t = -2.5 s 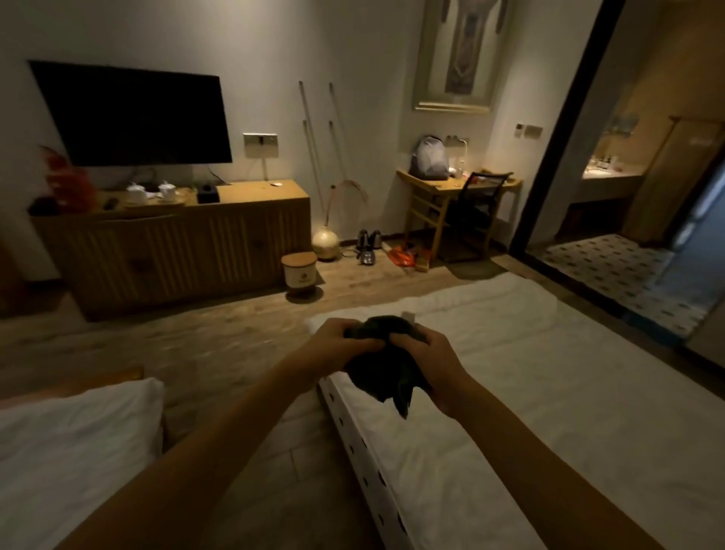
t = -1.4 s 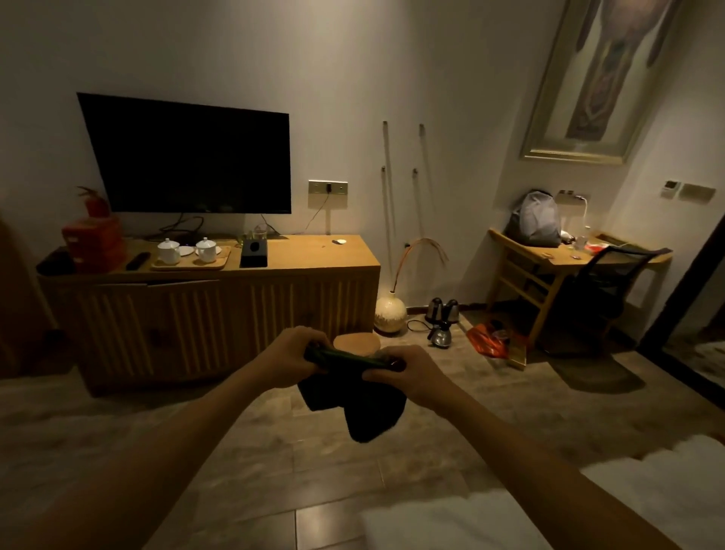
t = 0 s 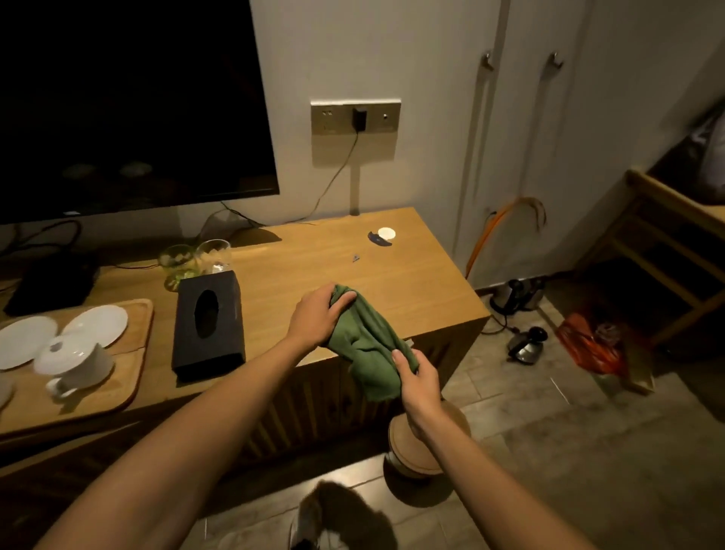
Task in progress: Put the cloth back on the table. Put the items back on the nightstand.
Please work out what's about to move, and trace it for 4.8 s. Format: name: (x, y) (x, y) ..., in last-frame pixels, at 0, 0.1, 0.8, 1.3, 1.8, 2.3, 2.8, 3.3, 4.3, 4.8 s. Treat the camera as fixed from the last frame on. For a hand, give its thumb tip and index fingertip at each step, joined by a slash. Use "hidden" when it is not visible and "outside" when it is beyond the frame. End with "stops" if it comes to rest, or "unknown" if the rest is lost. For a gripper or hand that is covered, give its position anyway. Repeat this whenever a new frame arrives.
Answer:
green cloth: (368, 344) (360, 343) (340, 359) (342, 336) (342, 336) hidden hidden hidden hidden hidden
left hand: (353, 292)/(342, 307) (348, 292)/(332, 305) (346, 304)/(331, 304) (403, 335)/(412, 303) outside unknown
right hand: (396, 353)/(390, 353) (384, 349)/(379, 348) (359, 373)/(366, 372) (459, 388)/(467, 392) outside unknown

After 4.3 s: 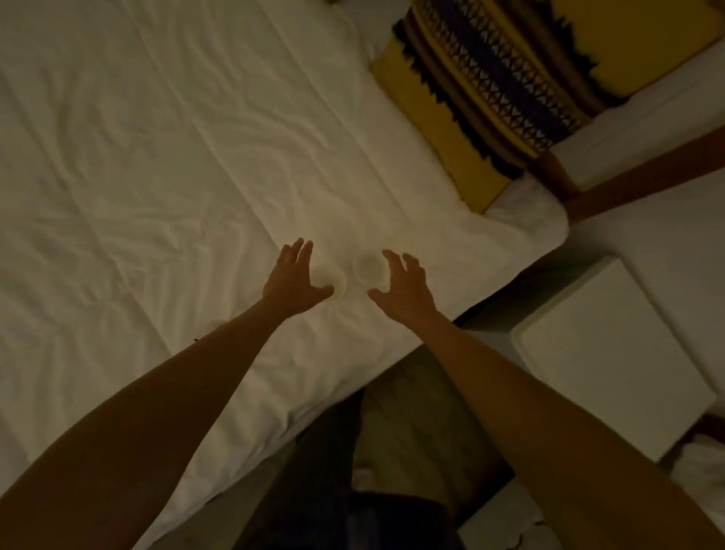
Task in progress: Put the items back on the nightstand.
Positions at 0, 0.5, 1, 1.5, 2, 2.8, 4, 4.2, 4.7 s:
translucent plastic cup: (328, 280) (343, 279) (528, 268) (649, 283) stops
translucent plastic cup: (370, 269) (382, 266) (590, 273) (673, 312) (664, 311) (668, 316) stops
reed diffuser with black sticks and white flower: (231, 350) (231, 350) (231, 350) (231, 350) (231, 350) (231, 350) (223, 336) (234, 322) (450, 265)
small no-smoking sign: (280, 302) (280, 302) (280, 302) (280, 302) (280, 302) (280, 302) (276, 310) (299, 294) (516, 264)
left hand: (333, 289)/(305, 241) (353, 305)/(336, 262) (520, 292)/(536, 247) (632, 296)/(664, 267) (633, 298)/(663, 271) (515, 280)/(497, 224) (237, 339)/(224, 334) (246, 325)/(232, 319) (452, 278)/(448, 259)
right hand: (367, 289)/(387, 250) (370, 288)/(379, 247) (563, 273)/(602, 260) (651, 311)/(687, 309) (640, 308)/(677, 307) (575, 244)/(603, 211) (286, 312)/(278, 296) (306, 301)/(301, 287) (519, 274)/(518, 262)

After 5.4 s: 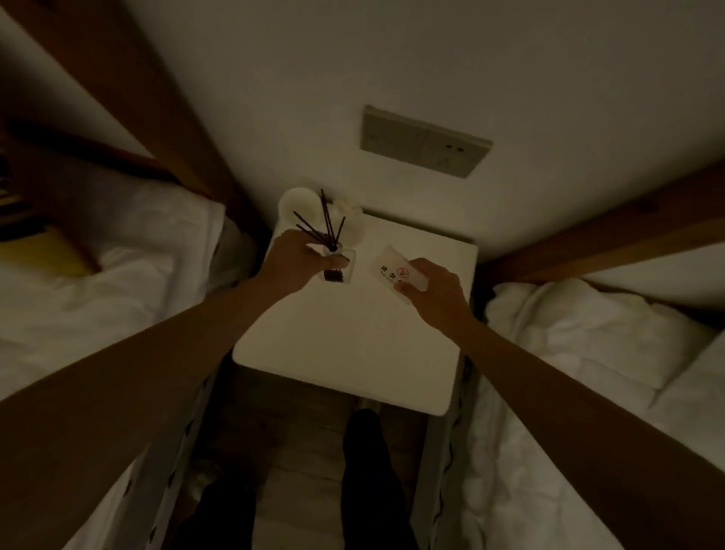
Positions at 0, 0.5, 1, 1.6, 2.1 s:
reed diffuser with black sticks and white flower: (333, 249) (422, 242) (401, 244) stops
small no-smoking sign: (399, 272) (462, 269) (436, 261) stops
left hand: (345, 264)/(337, 251) (420, 255)/(416, 241) (402, 253)/(395, 242) (378, 257)/(380, 231) (306, 233)/(271, 188)
right hand: (399, 283)/(404, 270) (465, 276)/(466, 263) (441, 266)/(441, 255) (436, 266)/(446, 260) (323, 244)/(349, 197)

